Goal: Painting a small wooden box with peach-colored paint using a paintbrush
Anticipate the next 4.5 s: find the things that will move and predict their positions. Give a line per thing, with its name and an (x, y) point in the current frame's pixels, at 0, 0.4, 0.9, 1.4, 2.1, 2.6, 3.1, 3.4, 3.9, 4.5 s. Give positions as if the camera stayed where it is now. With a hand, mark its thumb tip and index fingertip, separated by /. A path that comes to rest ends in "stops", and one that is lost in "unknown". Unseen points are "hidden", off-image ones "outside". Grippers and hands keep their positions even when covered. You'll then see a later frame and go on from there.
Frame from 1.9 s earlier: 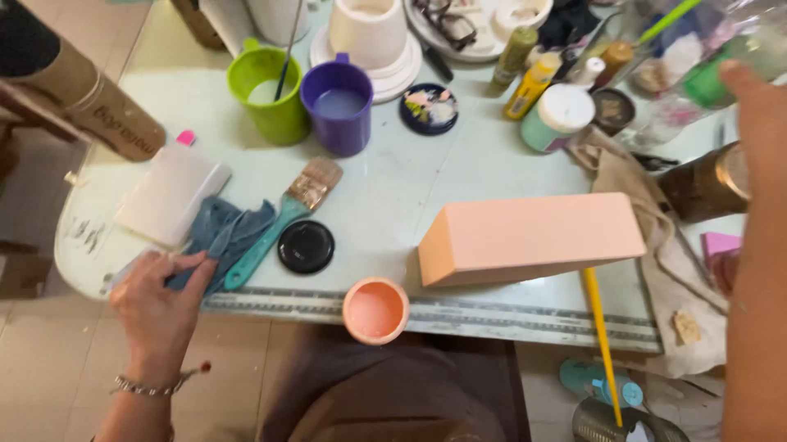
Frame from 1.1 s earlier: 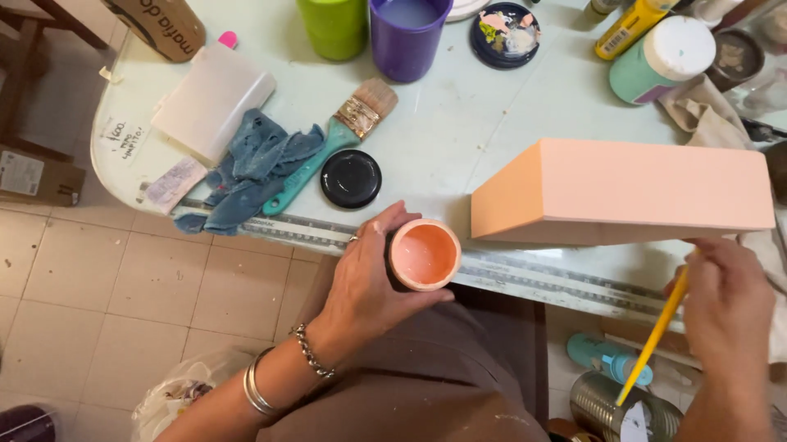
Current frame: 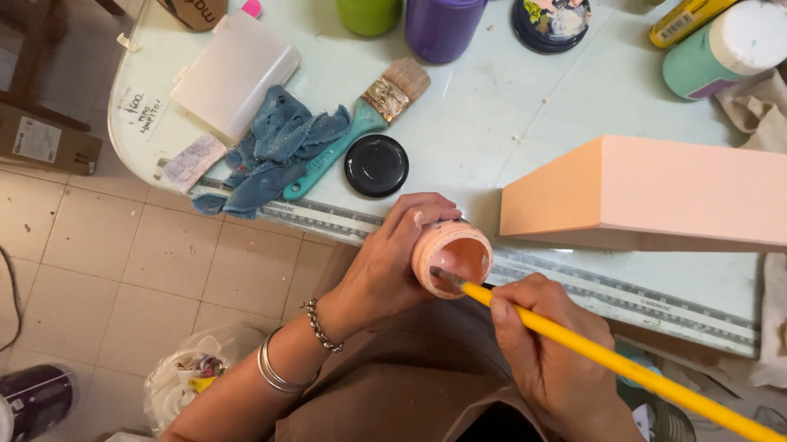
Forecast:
yellow-handled paintbrush: (603, 356) (597, 337) (586, 338) (586, 334) (557, 349) (556, 353) (570, 355) (566, 353) (560, 346) (556, 347)
left hand: (466, 274)/(452, 213) (466, 271)/(453, 217) (469, 274)/(453, 215) (451, 292)/(438, 213) (472, 289)/(437, 231) (468, 278)/(431, 239) stops
right hand: (506, 307)/(503, 293) (500, 285)/(497, 273) (509, 286)/(503, 278) (511, 281)/(506, 280) (529, 317)/(529, 309) (517, 323)/(514, 315) (521, 319)/(518, 318) (516, 316)/(514, 313) (521, 310)/(518, 305) (520, 312)/(519, 306)

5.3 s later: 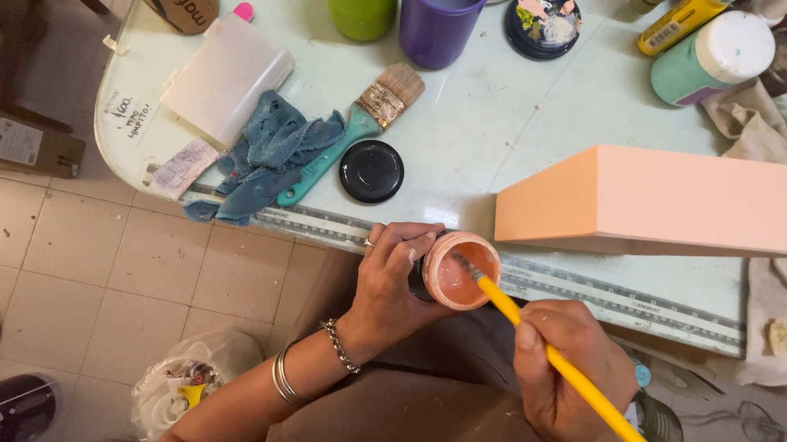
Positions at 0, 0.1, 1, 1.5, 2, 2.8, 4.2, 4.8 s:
small jar of peach paint: (457, 270) (459, 269) (459, 273) (462, 274) (464, 278) (468, 284) (465, 280) (455, 276)
yellow-handled paintbrush: (553, 356) (545, 354) (541, 362) (549, 366) (554, 364) (561, 366) (569, 358) (568, 360)
left hand: (476, 295)/(434, 243) (476, 294)/(433, 241) (474, 294)/(437, 242) (473, 293)/(438, 246) (468, 286)/(440, 248) (466, 284)/(451, 256) (465, 281)/(442, 253) (467, 287)/(433, 249)
right hand: (526, 329)/(522, 318) (518, 328)/(517, 317) (518, 332)/(516, 324) (526, 335)/(524, 330) (528, 335)/(522, 328) (538, 341)/(535, 341) (534, 326)/(529, 330) (524, 326)/(520, 327)

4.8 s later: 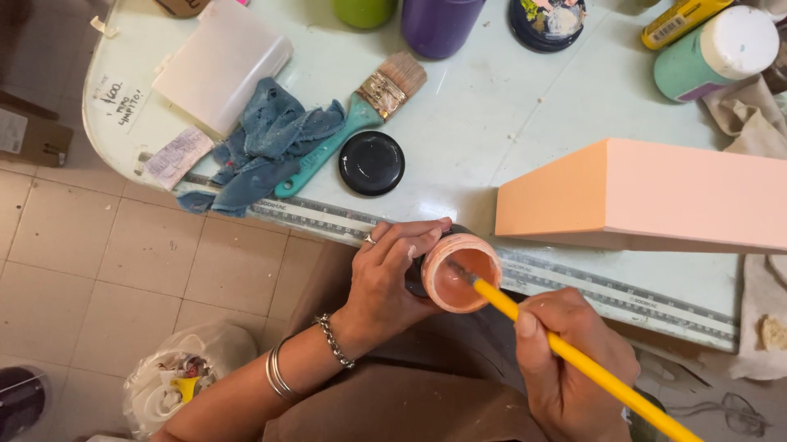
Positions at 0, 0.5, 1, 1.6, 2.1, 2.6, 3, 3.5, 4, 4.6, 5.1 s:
yellow-handled paintbrush: (573, 357) (574, 359) (553, 357) (549, 354) (552, 356) (556, 355) (543, 356) (550, 353) (553, 355) (592, 360) (619, 358)
right hand: (529, 323)/(524, 324) (524, 321)/(519, 317) (515, 324)/(509, 318) (516, 325)/(514, 317) (519, 324)/(517, 321) (521, 322)/(517, 323) (514, 328)/(508, 327) (517, 323)/(511, 319) (517, 323)/(514, 317) (562, 333)/(554, 327) (608, 339)/(597, 336)

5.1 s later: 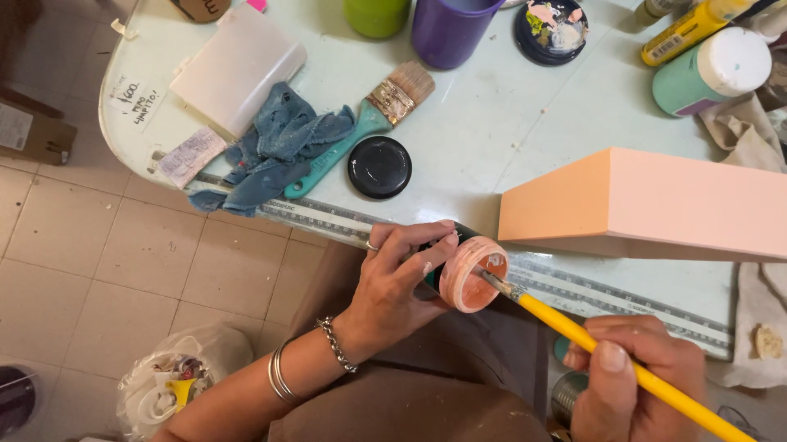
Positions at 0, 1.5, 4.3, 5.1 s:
small jar of peach paint: (469, 271) (447, 247) hidden hidden
yellow-handled paintbrush: (617, 361) (667, 339) (754, 431) (749, 374)
peach wooden box: (648, 205) (648, 205) (742, 229) (732, 215)
left hand: (471, 279)/(454, 243) (466, 289)/(425, 217) (635, 294)/(645, 186) (633, 294)/(634, 186)
right hand: (607, 342)/(596, 340) (684, 355)/(686, 389) outside/(773, 436) (687, 322)/(674, 323)

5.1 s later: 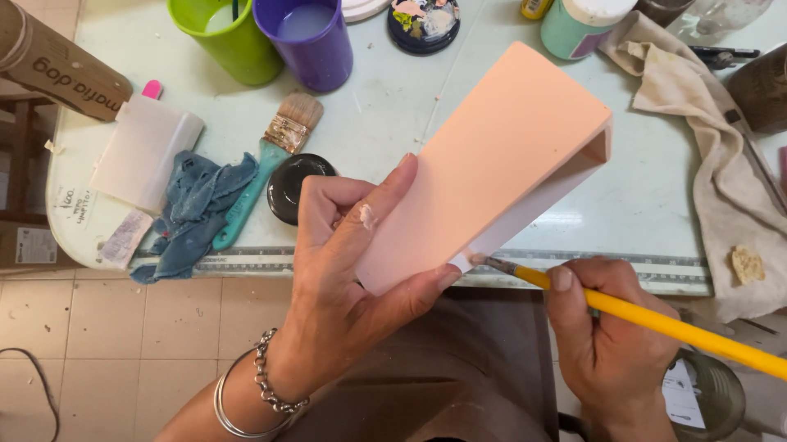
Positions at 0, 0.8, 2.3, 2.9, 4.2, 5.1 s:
yellow-handled paintbrush: (633, 313) (653, 321) (605, 319) (643, 315) (733, 200) (707, 303)
peach wooden box: (486, 169) (490, 154) (549, 133) (529, 114) (543, 102) (573, 109)
left hand: (448, 268)/(399, 167) (454, 246)/(403, 137) (514, 208)/(484, 91) (505, 148)/(474, 58) (524, 138)/(505, 68) (548, 160)/(533, 87)
right hand: (563, 274)/(562, 277) (639, 300)/(633, 299) (557, 270)/(562, 253) (558, 267)/(560, 254) (633, 171)/(634, 168) (611, 246)/(619, 242)

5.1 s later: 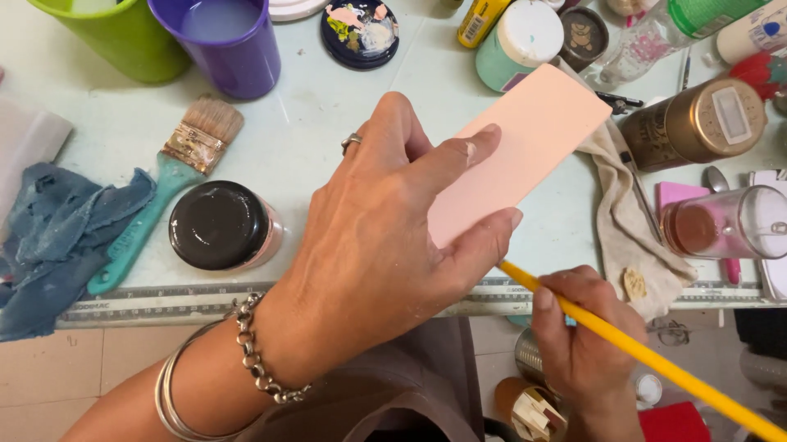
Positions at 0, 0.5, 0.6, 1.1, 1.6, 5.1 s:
small jar of peach paint: (269, 237) (269, 237) (269, 237) (269, 237) (269, 237) (270, 260)
yellow-handled paintbrush: (627, 344) (642, 304) (637, 320) (615, 352) (593, 329) hidden
peach wooden box: (519, 157) (528, 159) (529, 161) (536, 163) (545, 177) (471, 261)
left hand: (505, 221)/(489, 141) (510, 226)/(499, 137) (515, 228)/(501, 143) (518, 236)/(510, 144) (529, 247)/(527, 145) (287, 283)/(208, 236)
right hand: (547, 287)/(553, 281) (561, 249)/(561, 248) (535, 273)/(534, 272) (516, 275)/(519, 270) (511, 299)/(505, 287) unknown

